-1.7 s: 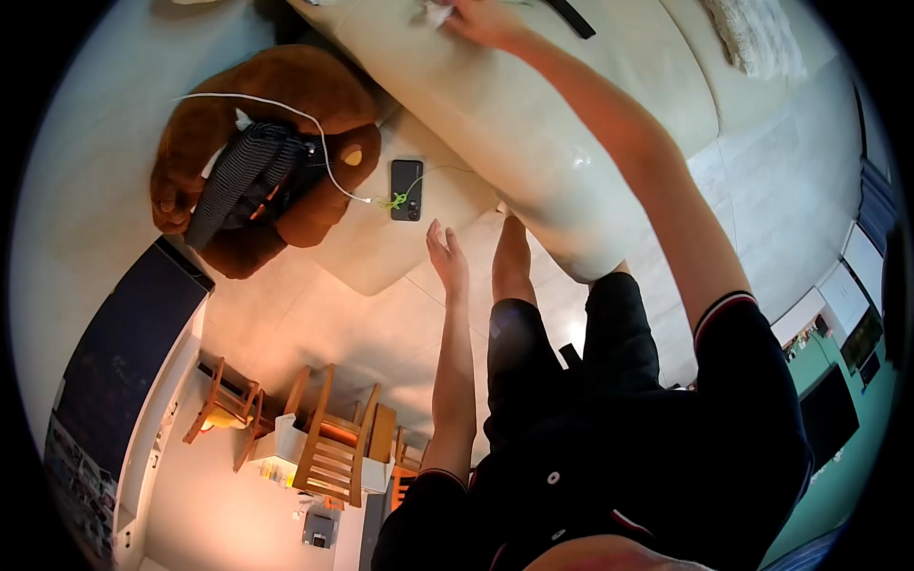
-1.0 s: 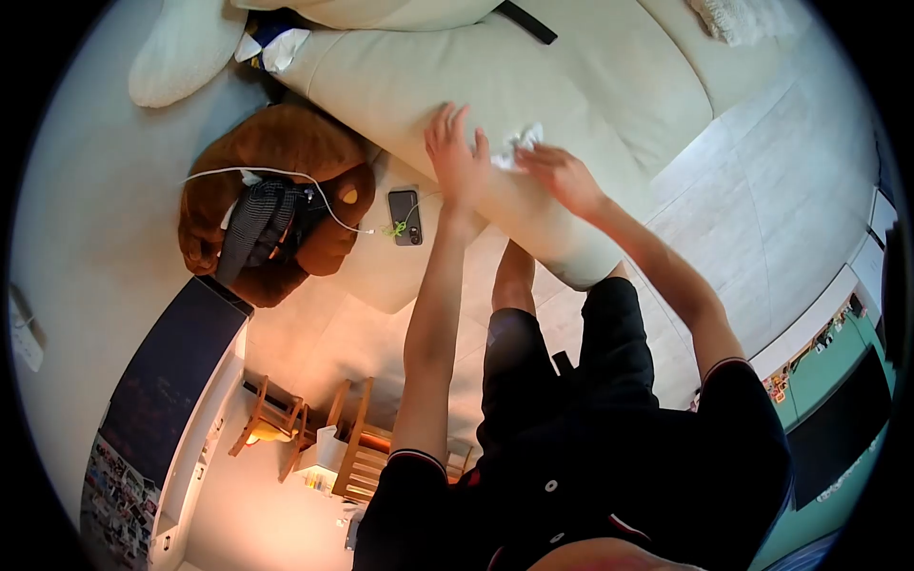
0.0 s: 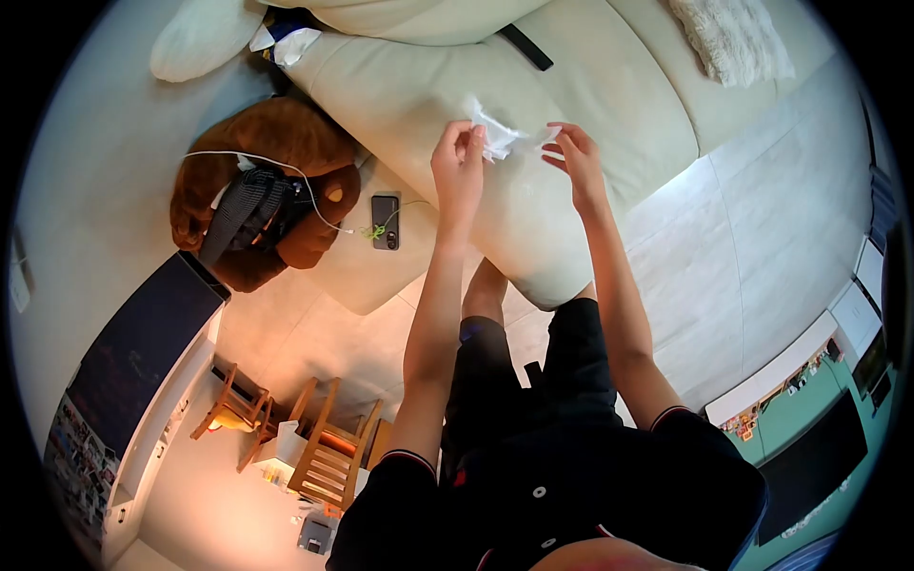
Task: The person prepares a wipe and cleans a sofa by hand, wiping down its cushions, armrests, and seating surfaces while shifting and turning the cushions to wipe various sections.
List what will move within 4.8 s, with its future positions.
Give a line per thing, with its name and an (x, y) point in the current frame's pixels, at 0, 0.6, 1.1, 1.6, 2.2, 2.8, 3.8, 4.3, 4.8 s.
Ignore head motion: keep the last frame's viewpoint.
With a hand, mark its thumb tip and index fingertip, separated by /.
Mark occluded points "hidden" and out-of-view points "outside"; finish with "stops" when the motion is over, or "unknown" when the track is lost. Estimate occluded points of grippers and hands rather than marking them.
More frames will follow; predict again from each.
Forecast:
white wipe: (497, 134) (461, 145) (495, 129) (513, 125) (545, 112) (467, 132) (476, 149) (458, 156) (449, 145)
left hand: (483, 128)/(485, 132) (446, 146)/(452, 152) (532, 190)/(529, 175) (460, 109)/(452, 102) (447, 91)/(501, 82) (400, 149)/(412, 118) (435, 125)/(449, 122) (422, 156)/(439, 155) (368, 158)/(382, 142)
right hand: (548, 130)/(540, 130) (518, 136)/(512, 127) (503, 117)/(477, 108) (479, 117)/(495, 78) (519, 121)/(527, 80) (505, 119)/(487, 117) (542, 110)/(489, 129) (479, 120)/(469, 126) (520, 100)/(491, 102)

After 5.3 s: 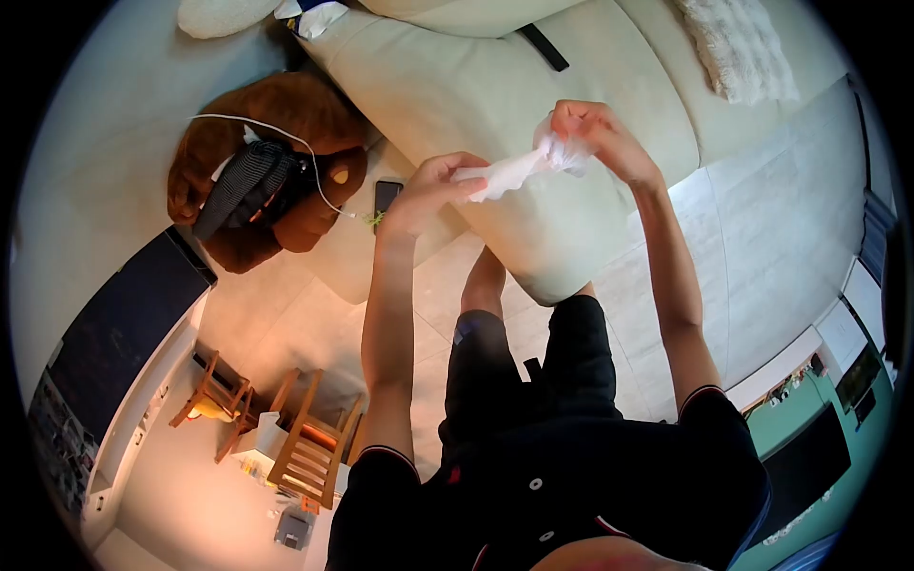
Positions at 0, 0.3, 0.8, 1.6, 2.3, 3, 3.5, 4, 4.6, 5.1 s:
white wipe: (526, 164) (518, 179) (508, 168) (509, 188) (384, 109) (529, 305) (474, 96) (539, 297) (525, 92) (541, 315)
left hand: (483, 185)/(484, 163) (534, 184)/(534, 146) (467, 132)/(494, 133) (512, 199)/(516, 173) (396, 121)/(389, 95) (516, 293)/(528, 281) (494, 114)/(492, 85) (535, 317)/(554, 306) (532, 121)/(526, 109) (540, 325)/(547, 313)
right hand: (560, 134)/(557, 145) (513, 168)/(491, 131) (533, 176)/(528, 153) (590, 212)/(588, 200) (616, 225)/(612, 211) (612, 314)/(612, 300) (589, 272)/(589, 271) (603, 288)/(590, 269) (579, 291)/(574, 277) (587, 324)/(579, 308)

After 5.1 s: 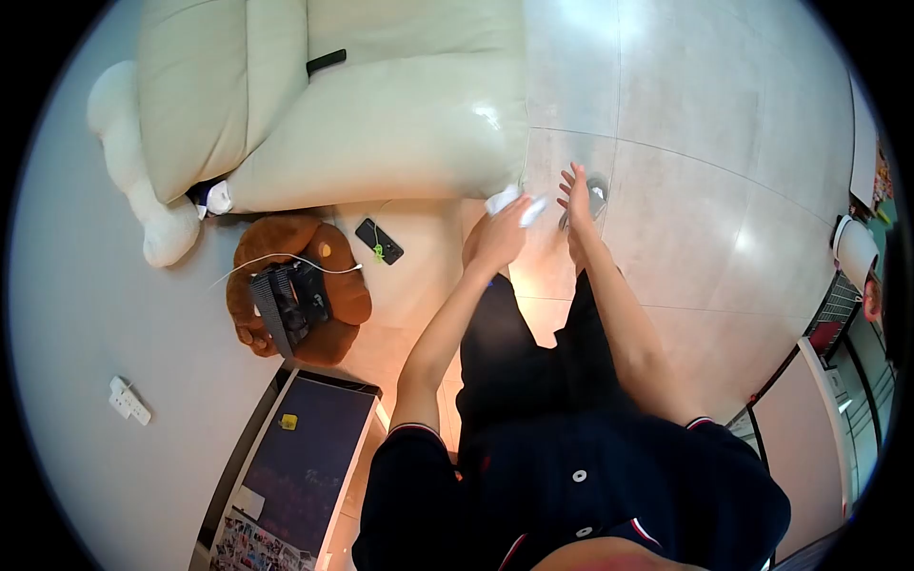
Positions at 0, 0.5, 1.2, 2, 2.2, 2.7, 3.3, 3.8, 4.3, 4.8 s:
white wipe: (514, 204) (272, 114) (446, 184) (394, 60) (464, 53) (466, 4) (510, 118) (241, 175) (298, 180) (190, 255)
left hand: (521, 214)/(524, 196) (299, 120)/(282, 108) (425, 176)/(437, 164) (403, 67)/(399, 64) (478, 63)/(473, 57) (467, 7)/(475, 20) (490, 135)/(508, 119) (253, 185)/(244, 168) (319, 183)/(291, 178) (194, 248)/(187, 248)
right hand: (578, 166)/(572, 163) (534, 153)/(525, 157) (547, 144)/(532, 152) (526, 126)/(521, 141) (530, 124)/(527, 138) (539, 128)/(529, 129) (544, 121)/(528, 126) (377, 80)/(384, 68) (313, 130)/(312, 109) (318, 130)/(316, 108)

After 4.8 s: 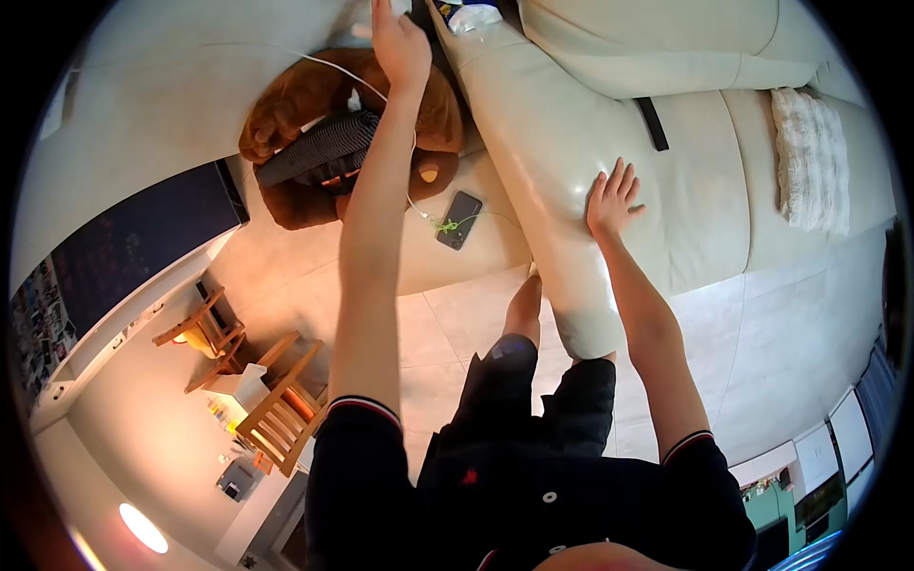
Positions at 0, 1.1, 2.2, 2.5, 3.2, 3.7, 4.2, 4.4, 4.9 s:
white wipe: (386, 11) (592, 278) (576, 383) (532, 371) (345, 305) (422, 213) (415, 275) (358, 306) (487, 245)
black phone with green strap: (458, 220) (458, 220) (458, 220) (458, 220) (454, 229) (489, 218) (614, 181) (642, 155) (613, 143)
left hand: (404, 19)/(395, 1) (612, 299)/(606, 278) (592, 373)/(588, 365) (513, 381)/(514, 367) (346, 297)/(342, 295) (440, 213)/(420, 203) (422, 289)/(412, 272) (367, 294)/(365, 289) (487, 265)/(492, 249)
right hand: (603, 176)/(623, 161) (644, 251)/(636, 244) (582, 388)/(577, 379) (512, 307)/(500, 291) (472, 231)/(433, 222) (481, 216)/(480, 213) (594, 191)/(605, 170) (615, 178)/(647, 153) (588, 168)/(619, 152)

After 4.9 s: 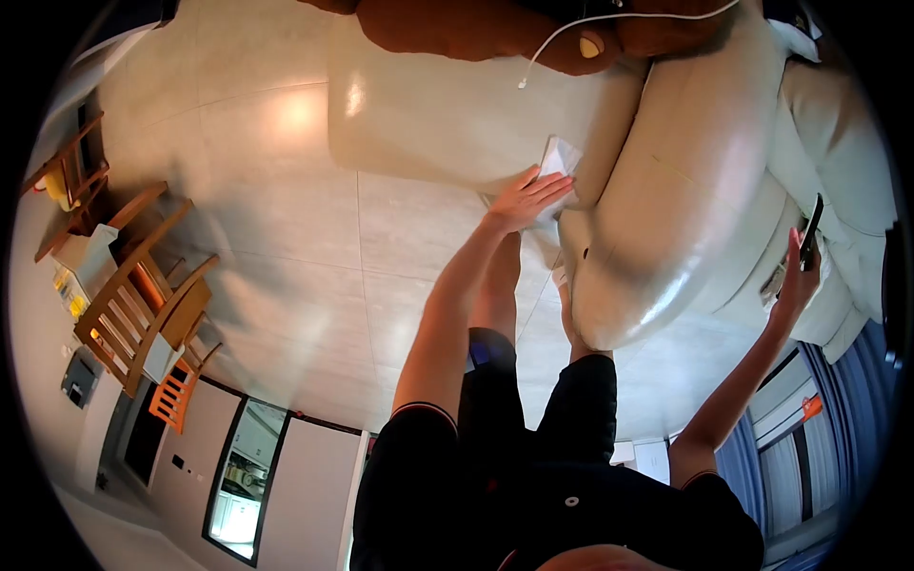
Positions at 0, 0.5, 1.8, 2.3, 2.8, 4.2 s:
white wipe: (557, 168) (407, 152) (392, 271) (307, 297) (212, 207) outside
black phone with green strap: (811, 231) (731, 159) (535, 114) stops
brown plush seat cushion: (521, 29) (521, 29) (521, 29) (521, 29) outside (465, 121)
left hand: (539, 190)/(563, 177) (442, 152)/(419, 139) (377, 286)/(381, 269) (283, 299)/(297, 285) (189, 207)/(206, 197) outside
right hand: (794, 231)/(801, 233) (706, 161)/(728, 156) (601, 111)/(625, 85) unknown

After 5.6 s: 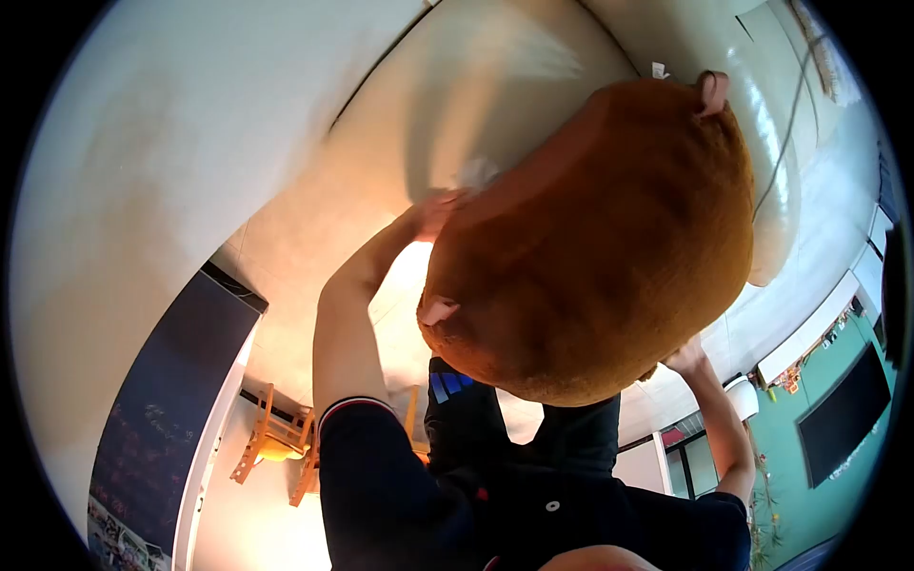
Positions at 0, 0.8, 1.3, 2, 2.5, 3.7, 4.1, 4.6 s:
white wipe: (473, 177) (456, 407) (666, 387) (767, 541) (853, 413) hidden (862, 289) hidden
brown plush seat cushion: (593, 246) (468, 111) stops
left hand: (460, 224)/(477, 210) (454, 408)/(451, 400) (656, 424)/(641, 383) (762, 550)/(774, 540) (848, 430)/(854, 414) unknown
right hand: (650, 343)/(645, 317) (430, 128)/(397, 95) (728, 347)/(720, 339) (797, 515)/(792, 501) (869, 402)/(869, 398) unknown

